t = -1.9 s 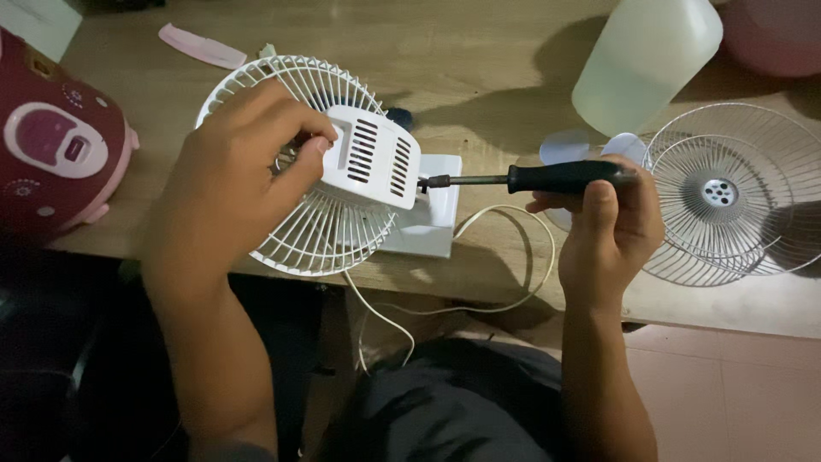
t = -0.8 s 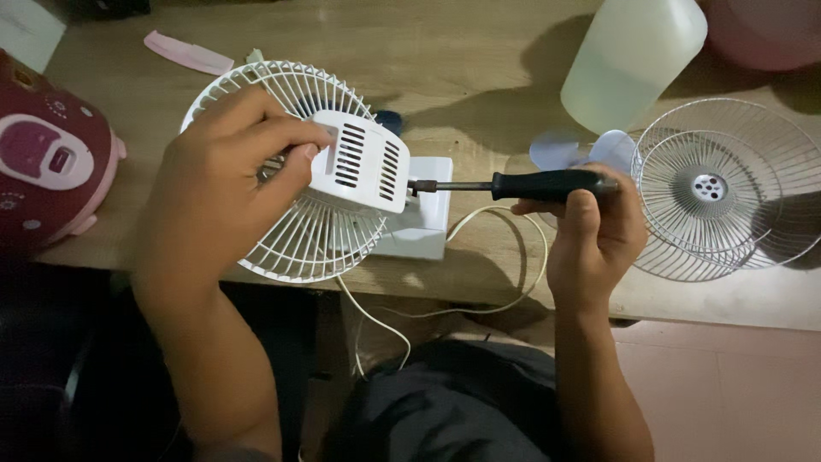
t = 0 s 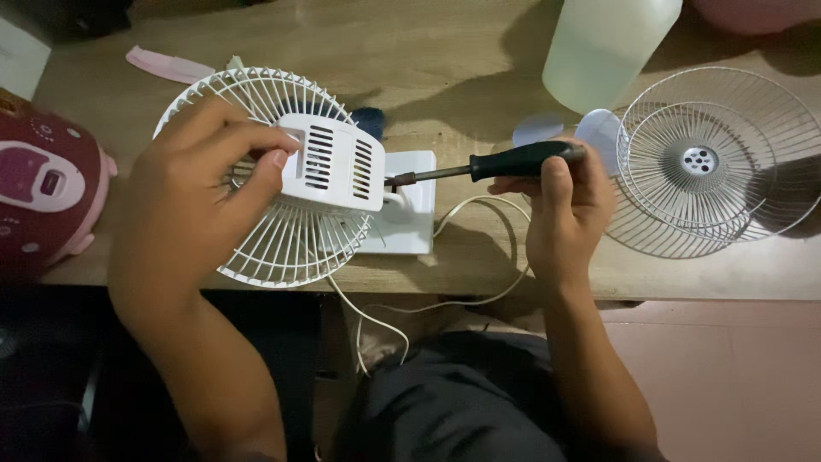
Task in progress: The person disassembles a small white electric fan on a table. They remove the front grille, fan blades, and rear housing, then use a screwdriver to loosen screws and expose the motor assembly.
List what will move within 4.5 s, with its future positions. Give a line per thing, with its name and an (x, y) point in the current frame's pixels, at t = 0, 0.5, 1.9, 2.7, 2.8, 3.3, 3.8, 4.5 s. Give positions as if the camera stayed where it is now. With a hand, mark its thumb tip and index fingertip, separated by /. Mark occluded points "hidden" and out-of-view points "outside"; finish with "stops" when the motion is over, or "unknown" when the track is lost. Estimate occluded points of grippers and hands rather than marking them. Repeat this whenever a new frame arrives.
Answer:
small white electric fan: (296, 186) (297, 186) (294, 188) (295, 191) (295, 190) (296, 188) (272, 189) (291, 191)
black-handled screwdriver: (486, 166) (485, 165) (474, 149) (458, 162) (455, 157) (461, 150) (440, 173) (451, 172)
white vented motor cover: (333, 163) (331, 163) (329, 163) (330, 167) (331, 166) (332, 162) (305, 179) (327, 164)
left hand: (281, 157)/(289, 140) (275, 162)/(279, 144) (275, 161)/(282, 143) (282, 160)/(285, 144) (282, 159)/(284, 144) (263, 146)/(268, 139) (161, 158)/(145, 113) (216, 152)/(174, 112)
right hand: (556, 161)/(543, 148) (555, 158)/(542, 151) (532, 131)/(541, 126) (494, 124)/(529, 142) (491, 120)/(517, 131) (497, 109)/(526, 119) (475, 134)/(485, 136) (509, 149)/(493, 135)

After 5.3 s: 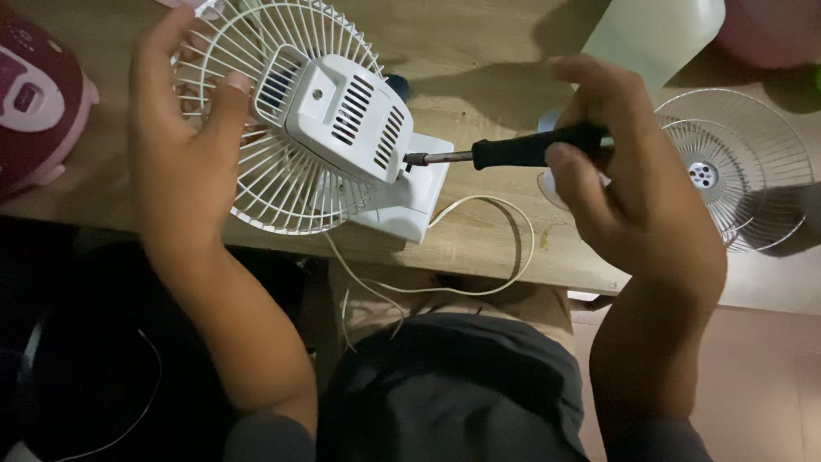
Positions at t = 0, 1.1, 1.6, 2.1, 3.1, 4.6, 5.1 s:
black-handled screwdriver: (500, 153) (507, 144) (510, 133) (516, 134) (517, 122) (506, 108) (503, 115)
white vented motor cover: (354, 119) (356, 114) (361, 117) (361, 118) (366, 113) stops
left hand: (240, 81)/(195, 24) (243, 76)/(192, 17) (241, 100)/(218, 27) (310, 107)/(274, 64) (336, 113)/(279, 70) (330, 109)/(278, 74) (315, 106)/(278, 74)
right hand: (551, 143)/(564, 64) (549, 141)/(581, 38) (584, 106)/(596, 44) (581, 99)/(581, 97) (587, 87)/(593, 61) (559, 65)/(555, 1) (545, 120)/(536, 45)

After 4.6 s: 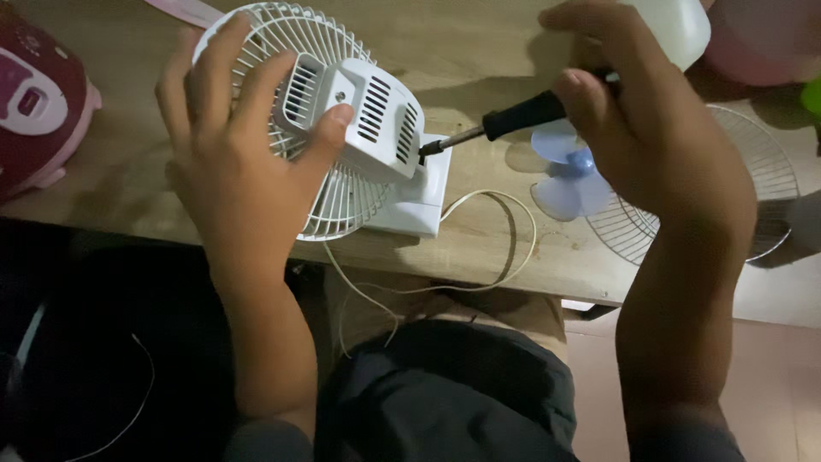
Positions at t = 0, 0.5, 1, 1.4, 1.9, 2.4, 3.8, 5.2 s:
black-handled screwdriver: (511, 119) (508, 126) (515, 103) (512, 107) (512, 107) (508, 138) (518, 119) (508, 123)
white vented motor cover: (376, 117) (376, 117) (374, 120) (371, 115) (372, 125) (369, 128) (363, 120) (359, 117)
left hand: (343, 116)/(295, 82) (328, 113)/(294, 82) (327, 113)/(288, 82) (316, 120)/(282, 79) (319, 121)/(270, 96) (314, 121)/(272, 87) (317, 113)/(282, 84) (311, 112)/(277, 84)
right hand: (560, 82)/(557, 25) (546, 132)/(540, 63) (568, 79)/(564, 58) (576, 83)/(578, 84) (555, 101)/(549, 106) (548, 110)/(537, 109) (559, 57)/(557, 61) (570, 75)/(545, 52)

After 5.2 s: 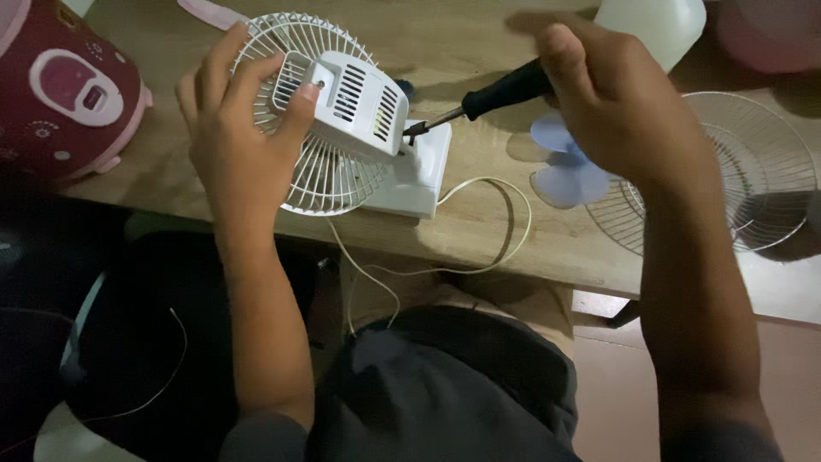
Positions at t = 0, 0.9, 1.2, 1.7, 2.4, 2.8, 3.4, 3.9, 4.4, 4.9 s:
black-handled screwdriver: (488, 99) (486, 106) (482, 117) (488, 107) (490, 105) (494, 101) (479, 111) (481, 109) (482, 99) (483, 102)
right hand: (539, 48)/(522, 30) (543, 68)/(533, 31) (530, 93)/(526, 33) (532, 77)/(533, 54) (555, 44)/(550, 46) (541, 66)/(551, 35) (526, 74)/(542, 28) (534, 66)/(545, 63) (538, 61)/(547, 50) (536, 73)/(549, 70)

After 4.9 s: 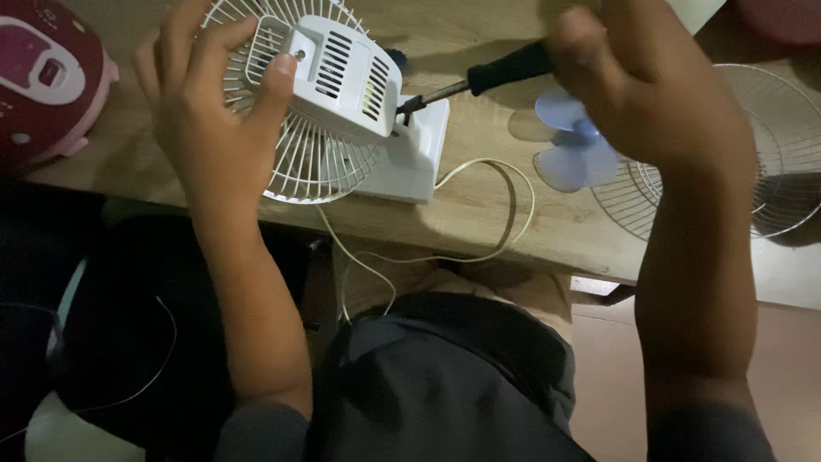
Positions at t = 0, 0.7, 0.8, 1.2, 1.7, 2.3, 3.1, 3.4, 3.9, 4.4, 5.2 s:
small white electric fan: (316, 108) (316, 110) (318, 109) (317, 111) (315, 113) (318, 113) (323, 111) (318, 112) (320, 113) (319, 116) (345, 121)
black-handled screwdriver: (489, 76) (493, 80) (497, 80) (494, 78) (497, 80) (541, 90) (499, 152) (535, 162) stops
white vented motor cover: (346, 77) (345, 79) (347, 77) (347, 80) (345, 81) (348, 82) (356, 85) (349, 86) (349, 82) (352, 79) (378, 90)
left hand: (293, 71)/(259, 47) (295, 74)/(261, 50) (297, 69)/(261, 48) (296, 72)/(261, 49) (293, 75)/(261, 48) (287, 68)/(263, 52) (290, 81)/(269, 45) (309, 65)/(301, 34) (322, 58)/(313, 49) (324, 58)/(308, 43) (334, 77)/(315, 64)
right hand: (549, 42)/(562, 39) (565, 33)/(575, 8) (576, 16)/outside (561, 28)/(561, 26) (566, 34)/(567, 17) (571, 99)/(567, 88) (494, 166)/(513, 147) (424, 131)/(428, 116) (409, 128)/(410, 111) (410, 121)/(418, 108) (513, 120)/(516, 116)

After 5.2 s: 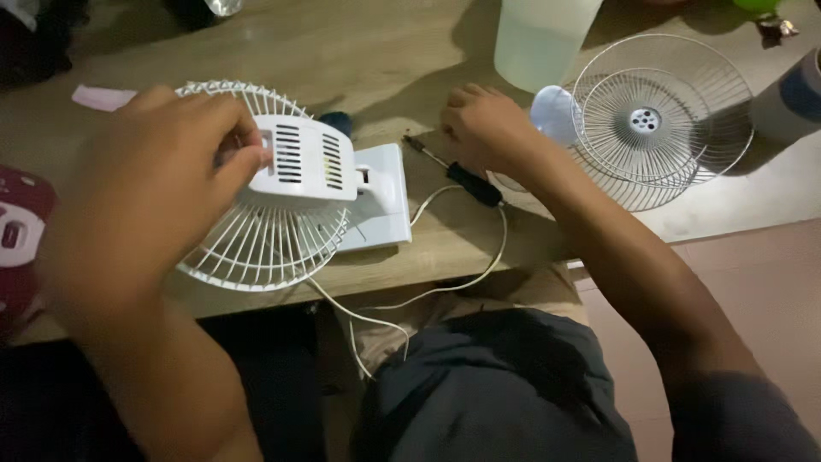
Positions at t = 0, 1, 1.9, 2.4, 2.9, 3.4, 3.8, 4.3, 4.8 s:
small white electric fan: (282, 193) (274, 171) (274, 171) (274, 171) (274, 171) (304, 163) (296, 160) (290, 171) (303, 183)
white vented motor cover: (301, 159) (429, 112) (452, 60) (457, 64) (463, 69) (470, 74) (477, 88) stops
left hand: (259, 155)/(239, 147) (403, 40)/(398, 30) unknown
right hand: (451, 138)/(453, 133) (467, 104)/(472, 97) (453, 93)/(462, 25) (460, 82)/(469, 49) (462, 87)/(465, 38) (467, 81)/(467, 35) (416, 218)/(393, 152) (419, 234)/(389, 203) (454, 196)/(453, 171)

